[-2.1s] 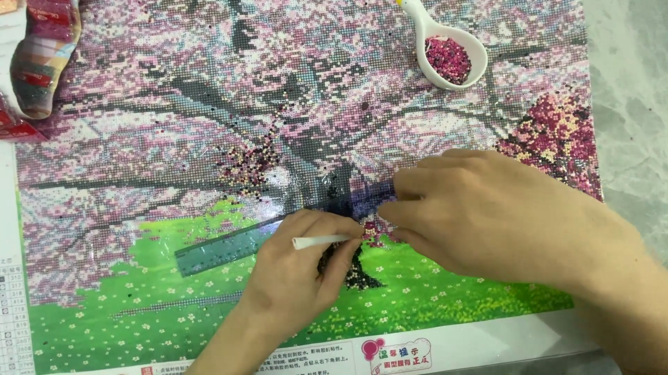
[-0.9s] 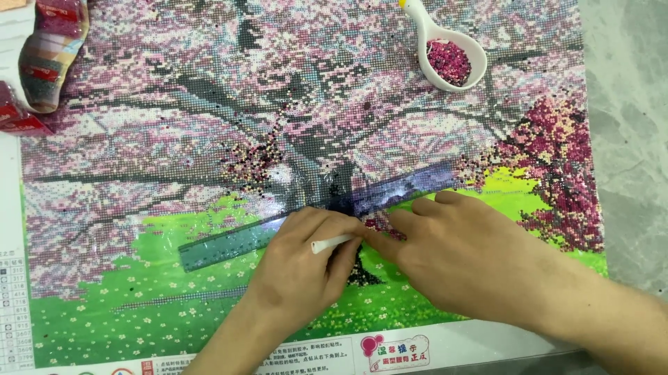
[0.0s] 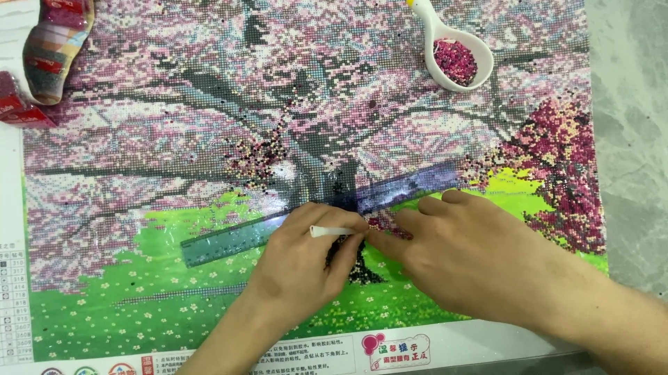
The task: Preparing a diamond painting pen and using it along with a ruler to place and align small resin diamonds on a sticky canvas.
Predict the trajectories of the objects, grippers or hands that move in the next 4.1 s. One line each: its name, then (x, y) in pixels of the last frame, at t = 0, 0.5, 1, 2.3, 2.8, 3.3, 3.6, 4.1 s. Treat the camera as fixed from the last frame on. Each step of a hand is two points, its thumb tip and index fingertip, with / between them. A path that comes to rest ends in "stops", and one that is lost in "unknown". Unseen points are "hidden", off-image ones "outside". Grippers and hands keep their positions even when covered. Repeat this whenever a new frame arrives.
white diamond painting pen: (336, 231) (329, 225) (333, 226) (340, 207) (339, 206) (337, 205) (332, 199) (336, 207)
right hand: (405, 254)/(369, 229) (408, 258)/(374, 236) (409, 261)/(377, 236) (428, 219)/(421, 186) (432, 198)/(415, 196) (438, 194)/(411, 176) (434, 194)/(414, 169) (435, 185)/(412, 165)

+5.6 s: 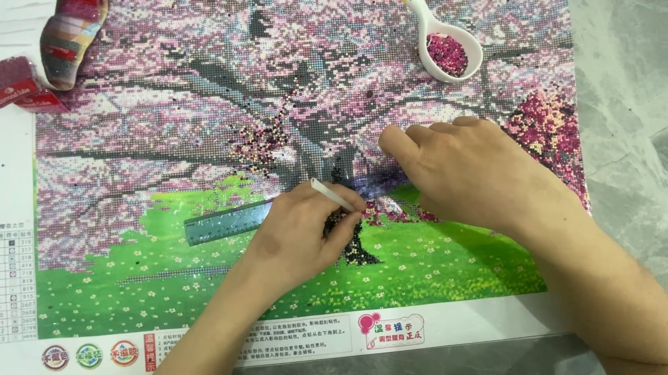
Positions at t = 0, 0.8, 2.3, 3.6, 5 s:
white diamond painting pen: (337, 198) (230, 146) (241, 148) stops
translucent blue ruler: (317, 197) (334, 215) (335, 220) (327, 250) (321, 238)
left hand: (356, 217)/(362, 207) (273, 182)/(278, 170) (322, 258)/(334, 253) (302, 290)/(314, 249) (292, 275)/(307, 232)
right hand: (428, 190)/(408, 152) (440, 192)/(416, 183) (387, 291)/(382, 227) (370, 326)/(373, 257) (351, 336)/(365, 254)

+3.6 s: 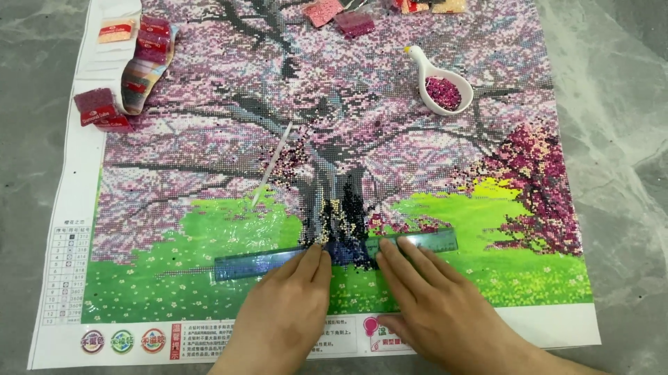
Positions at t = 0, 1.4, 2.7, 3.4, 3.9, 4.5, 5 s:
white diamond painting pen: (272, 164) (272, 164) (272, 164) (268, 145) stops
translucent blue ruler: (337, 254) (332, 243) (331, 231) (348, 206) (354, 182) (341, 202) (330, 213)
left hand: (314, 288)/(326, 252) (305, 274)/(320, 237) (316, 251)/(320, 259) (317, 211)/(324, 218) (333, 198)/(338, 207) (307, 213)/(319, 219) (287, 228)/(300, 230)
right hand: (374, 323)/(377, 257) (356, 331)/(370, 255) (347, 327)/(369, 250) (344, 303)/(378, 232) (345, 301)/(383, 233) (332, 324)/(373, 244) (333, 337)/(366, 253)

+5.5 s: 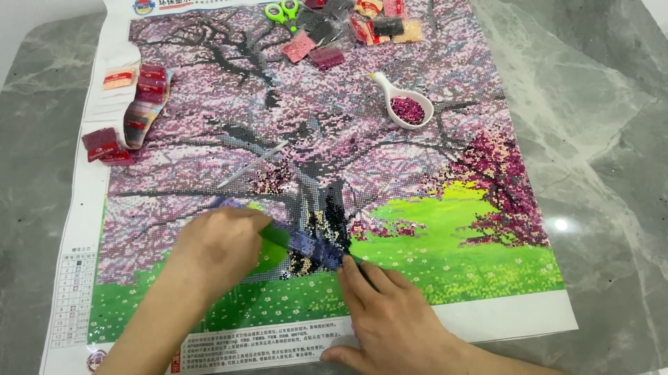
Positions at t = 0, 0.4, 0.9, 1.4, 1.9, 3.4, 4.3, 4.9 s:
white diamond painting pen: (253, 165) (253, 165) (253, 165) (253, 165) (251, 144) hidden (257, 110) (257, 110)
translucent blue ruler: (301, 244) (290, 267) (294, 273) (309, 238) (333, 204) (344, 233) (332, 223) (318, 178)
left hand: (240, 240)/(257, 246) (226, 261)/(244, 268) (232, 285)/(244, 288) (257, 258)/(261, 264) (312, 228)/(321, 229) (324, 245)/(331, 245) (331, 234)/(348, 227) (288, 181)/(312, 175)
right hand: (323, 358)/(337, 271) (326, 373)/(332, 288) (323, 372)/(329, 289) (325, 341)/(345, 263) (334, 320)/(364, 251) (410, 283)/(389, 263) (405, 270)/(395, 258) (374, 264)/(384, 258)

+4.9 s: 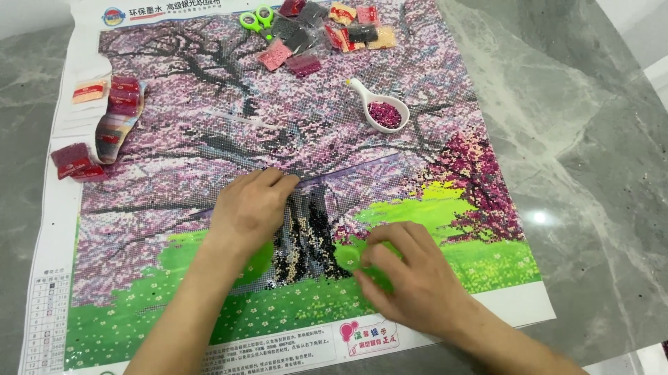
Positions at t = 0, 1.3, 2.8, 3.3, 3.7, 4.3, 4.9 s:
white diamond painting pen: (234, 117) (234, 117) (230, 117) (273, 69) (504, 123) (528, 129) (524, 132)
translucent blue ruler: (300, 185) (271, 171) (157, 173) (165, 172) (277, 181) (258, 164) (193, 151)
left hand: (269, 190)/(293, 182) (255, 175)/(266, 173) (153, 184)/(154, 176) (166, 181)/(167, 170) (260, 189)/(283, 160) (255, 167)/(250, 166) (198, 158)/(195, 125)
right hand: (358, 268)/(368, 262) (373, 152)/(372, 138) (272, 131)/(270, 130) (316, 103)/(318, 105) (495, 157)/(493, 161) (511, 161)/(509, 162) (510, 162)/(506, 163)

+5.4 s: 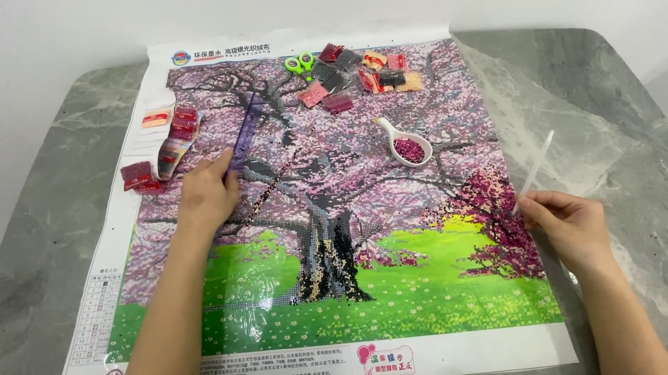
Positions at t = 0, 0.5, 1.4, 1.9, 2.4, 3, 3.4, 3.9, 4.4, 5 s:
white diamond painting pen: (533, 173) (537, 173) (535, 175) (530, 178) (525, 178) (522, 179) (521, 181) stops
translucent blue ruler: (234, 172) (272, 177) (253, 132) (281, 136) (283, 137) (335, 126) (362, 120) (379, 125) (356, 141) (308, 140)
white duck-shaped dish of beads: (408, 148) (408, 148) (408, 148) (408, 148) (408, 148) (412, 142) (412, 141) (425, 132) stops
light pink bead packet: (313, 94) (313, 94) (314, 92) (314, 94) (314, 94) (314, 94) (318, 91) (320, 97) (310, 102) (272, 96)
dark magenta bead packet: (337, 103) (337, 103) (346, 102) (366, 103) stops
left hand: (230, 174)/(230, 151) (270, 182)/(273, 155) (248, 136)/(257, 129) (275, 135)/(286, 131) (275, 133)/(284, 136) (314, 121)/(330, 127) (346, 118)/(365, 117) (375, 126)/(381, 124) (348, 138)/(359, 139) (295, 133)/(310, 136)
right hand: (523, 201)/(521, 200) (527, 201)/(524, 201) (526, 203)/(522, 203) (521, 205)/(518, 206) (518, 207)/(516, 207) (516, 209)/(513, 208) stops

